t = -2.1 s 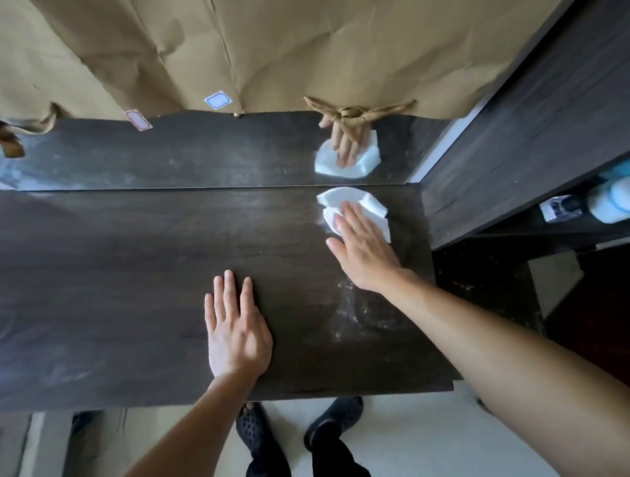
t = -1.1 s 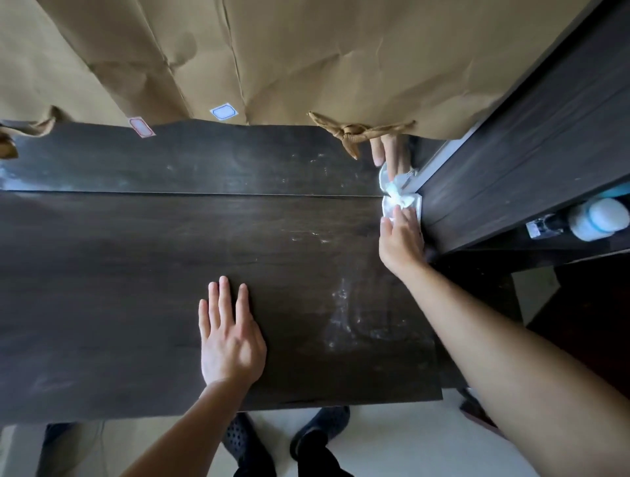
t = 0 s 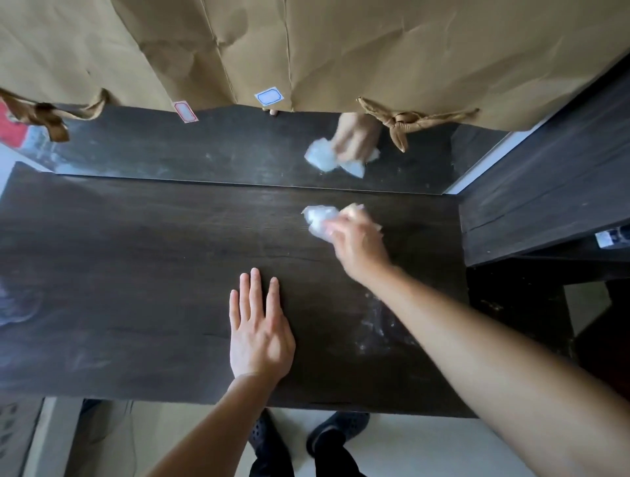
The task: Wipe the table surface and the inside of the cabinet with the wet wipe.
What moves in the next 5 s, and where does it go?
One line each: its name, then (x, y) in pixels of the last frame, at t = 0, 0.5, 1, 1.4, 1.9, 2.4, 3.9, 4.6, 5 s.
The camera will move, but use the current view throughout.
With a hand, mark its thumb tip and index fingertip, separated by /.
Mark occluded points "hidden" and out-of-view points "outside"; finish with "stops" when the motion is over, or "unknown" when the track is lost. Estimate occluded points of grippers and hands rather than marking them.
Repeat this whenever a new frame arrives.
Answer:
white wet wipe: (330, 220) (416, 232) (419, 272) (448, 314) (369, 347) (334, 313) (338, 285) (575, 431) (566, 371)
left hand: (275, 312)/(268, 282) (276, 313)/(268, 282) (278, 312)/(268, 282) (277, 312)/(268, 282) (260, 326)/(259, 295) (170, 328)/(171, 299) (134, 349)/(131, 320) (423, 357)/(421, 331) (448, 342)/(433, 310)
right hand: (334, 232)/(323, 234) (410, 244)/(418, 237) (412, 286)/(417, 284) (436, 325)/(440, 329) (364, 360)/(365, 349) (327, 329)/(327, 328) (307, 320)/(323, 291) (604, 432)/(595, 416) (573, 377)/(573, 380)

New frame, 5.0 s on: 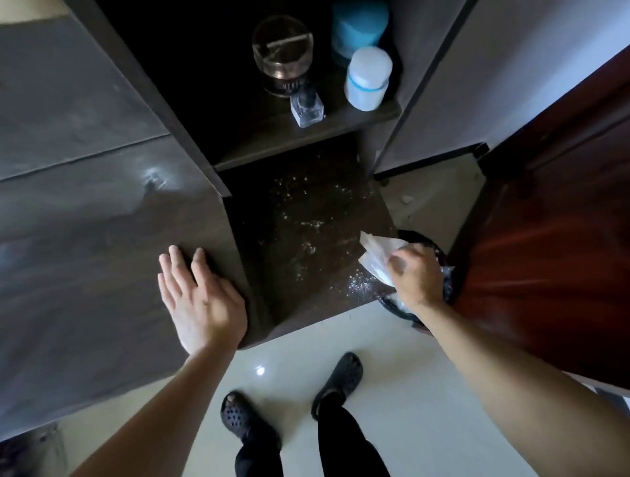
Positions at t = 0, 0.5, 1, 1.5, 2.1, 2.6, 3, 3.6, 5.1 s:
white wet wipe: (384, 258) (378, 265) (389, 256) (385, 233) (363, 185) (341, 225) (335, 188) (330, 215) (260, 202)
left hand: (213, 280)/(196, 253) (214, 278)/(194, 252) (214, 279)/(195, 252) (234, 263)/(200, 247) (238, 243)/(196, 227) stops
right hand: (388, 261)/(393, 263) (394, 265)/(389, 263) (399, 271)/(395, 268) (401, 245)/(392, 241) (377, 194)/(369, 193) (354, 236)/(349, 233) (337, 201)/(326, 187) (342, 229)/(329, 220) (273, 204)/(271, 207)

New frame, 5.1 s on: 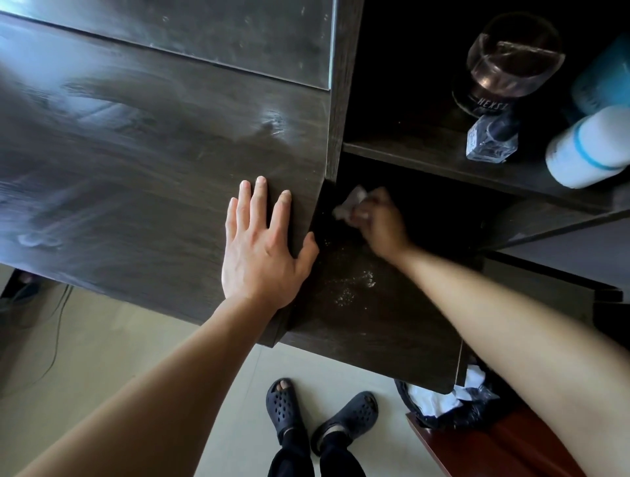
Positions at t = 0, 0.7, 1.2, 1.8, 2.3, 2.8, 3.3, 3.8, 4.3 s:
white wet wipe: (353, 205) (384, 259) (356, 301) (372, 299) (381, 338) (367, 233) (343, 218) (330, 295) (454, 326)
left hand: (309, 231)/(280, 191) (310, 231)/(281, 191) (310, 231)/(282, 189) (309, 230)/(282, 190) (297, 236)/(281, 196) (235, 241)/(226, 208) stops
right hand: (363, 215)/(360, 216) (387, 271)/(385, 267) (369, 308)/(362, 309) (383, 308)/(374, 308) (395, 363)/(386, 346) (368, 253)/(366, 238) (344, 227)/(340, 219) (318, 304)/(310, 303) (439, 344)/(443, 325)

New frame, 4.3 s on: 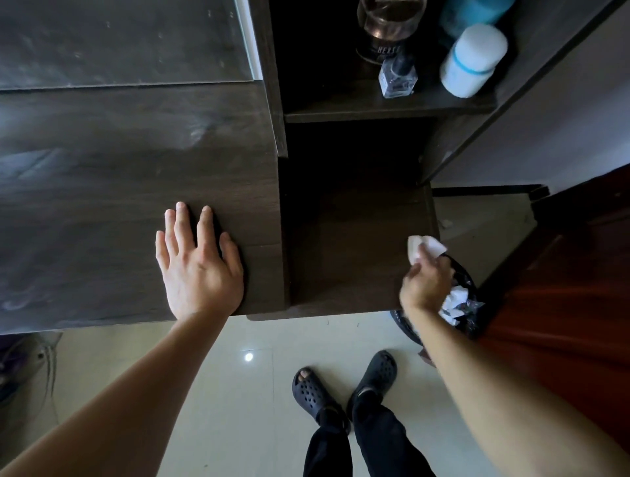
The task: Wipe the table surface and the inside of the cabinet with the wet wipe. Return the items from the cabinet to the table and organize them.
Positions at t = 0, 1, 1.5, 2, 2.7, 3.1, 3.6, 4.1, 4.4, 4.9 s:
white wet wipe: (425, 250) (433, 345) (431, 330) (429, 320) stops
small square glass bottle with black cap: (398, 77) (398, 77) (398, 77) (398, 77) (398, 77) (398, 77) (398, 77) (398, 77) (381, 94) (181, 215)
white jar with blue band: (474, 60) (474, 60) (474, 60) (474, 60) (474, 60) (474, 60) (474, 60) (468, 61) (476, 75) (298, 171)
left hand: (218, 234)/(199, 210) (232, 245)/(220, 218) (450, 275)/(443, 266) (435, 252)/(432, 232) (425, 289)/(419, 283) (397, 247)/(392, 238) (388, 120)/(380, 106) (399, 100)/(427, 47) (380, 98)/(387, 78) (186, 215)/(183, 211)
right hand: (419, 268)/(417, 252) (439, 354)/(429, 343) unknown

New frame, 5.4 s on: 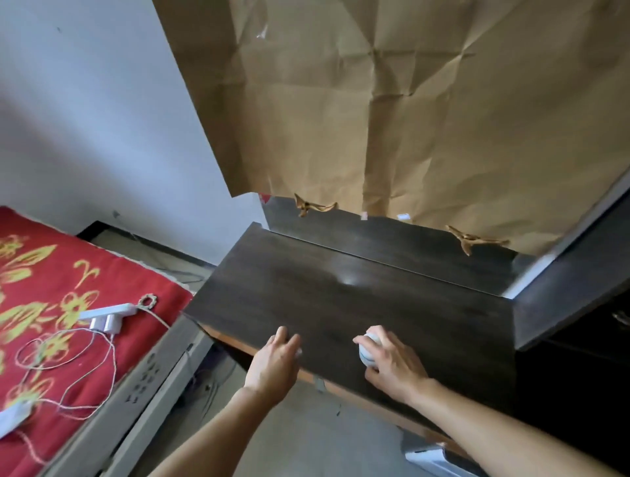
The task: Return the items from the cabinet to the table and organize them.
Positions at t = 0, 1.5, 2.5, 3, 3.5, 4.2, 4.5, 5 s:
small square glass bottle with black cap: (298, 352) (266, 246) stops
white jar with blue band: (370, 349) (283, 249) stops
clear round rose-gold jar: (627, 314) (627, 314) (627, 314) (627, 314) (627, 314) (626, 322) (623, 353) (590, 386)
left hand: (297, 351)/(295, 348) (262, 243)/(271, 235) (367, 352)/(371, 351) (530, 399)/(537, 395) outside outside outside (609, 407)/(606, 371)
right hand: (372, 366)/(357, 339) (276, 255)/(285, 236) (432, 411)/(444, 394) outside/(625, 475) outside outside outside outside

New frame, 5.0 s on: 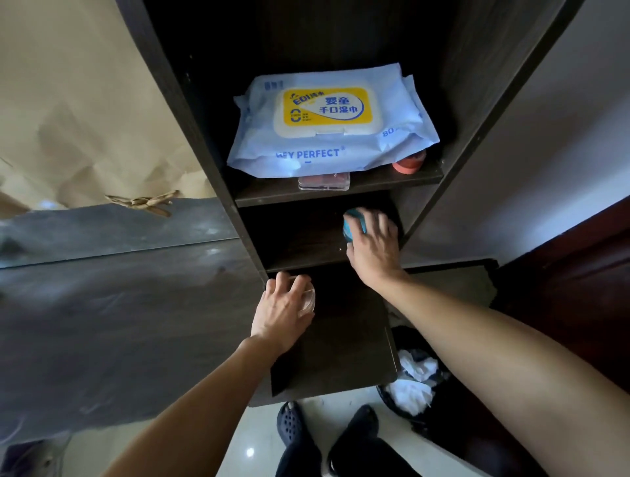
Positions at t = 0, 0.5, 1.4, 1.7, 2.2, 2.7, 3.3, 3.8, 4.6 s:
clear round rose-gold jar: (301, 299) (266, 315) (2, 452) outside outside outside outside stops
teal jar: (357, 225) (319, 264) (105, 362) (14, 380) (4, 308) (30, 284) (34, 280) stops
left hand: (310, 313)/(306, 281) (273, 332)/(273, 294) (12, 468)/outside outside outside outside outside (62, 339)/(72, 331) (298, 182)/(297, 138)
right hand: (354, 252)/(350, 220) (312, 283)/(310, 251) (100, 384)/(83, 351) outside outside (19, 299)/(23, 268) (19, 292)/(42, 268) (130, 369)/(153, 348) (372, 210)/(403, 179)

